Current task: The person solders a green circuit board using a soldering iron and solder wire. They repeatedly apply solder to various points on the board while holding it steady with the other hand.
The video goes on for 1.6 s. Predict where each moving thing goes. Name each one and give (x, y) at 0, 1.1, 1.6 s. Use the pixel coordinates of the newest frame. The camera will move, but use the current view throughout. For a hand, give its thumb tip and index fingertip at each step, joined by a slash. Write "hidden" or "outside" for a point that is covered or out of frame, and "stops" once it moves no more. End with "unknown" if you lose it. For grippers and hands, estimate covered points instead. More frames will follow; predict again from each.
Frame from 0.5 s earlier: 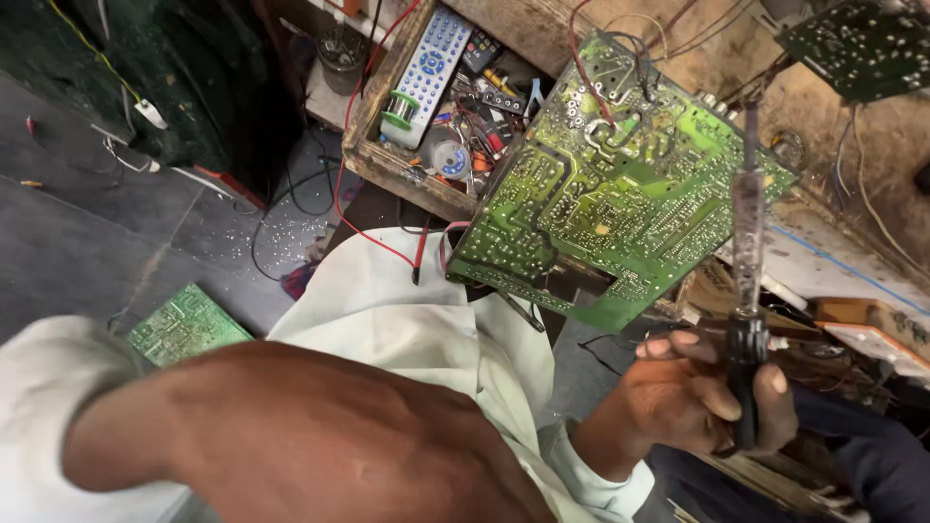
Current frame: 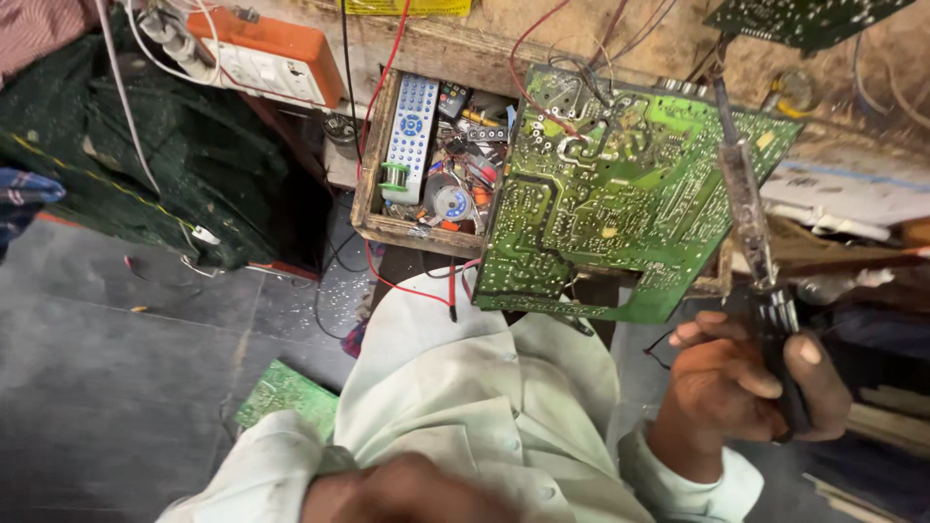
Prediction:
soldering iron with black handle: (759, 259) (724, 257) (653, 288)
left hand: (398, 363)/(468, 306) (346, 305)/(425, 256) (373, 206)/(459, 181)
right hand: (782, 364)/(822, 358) (754, 342)/(762, 319) (676, 364)/(641, 317)

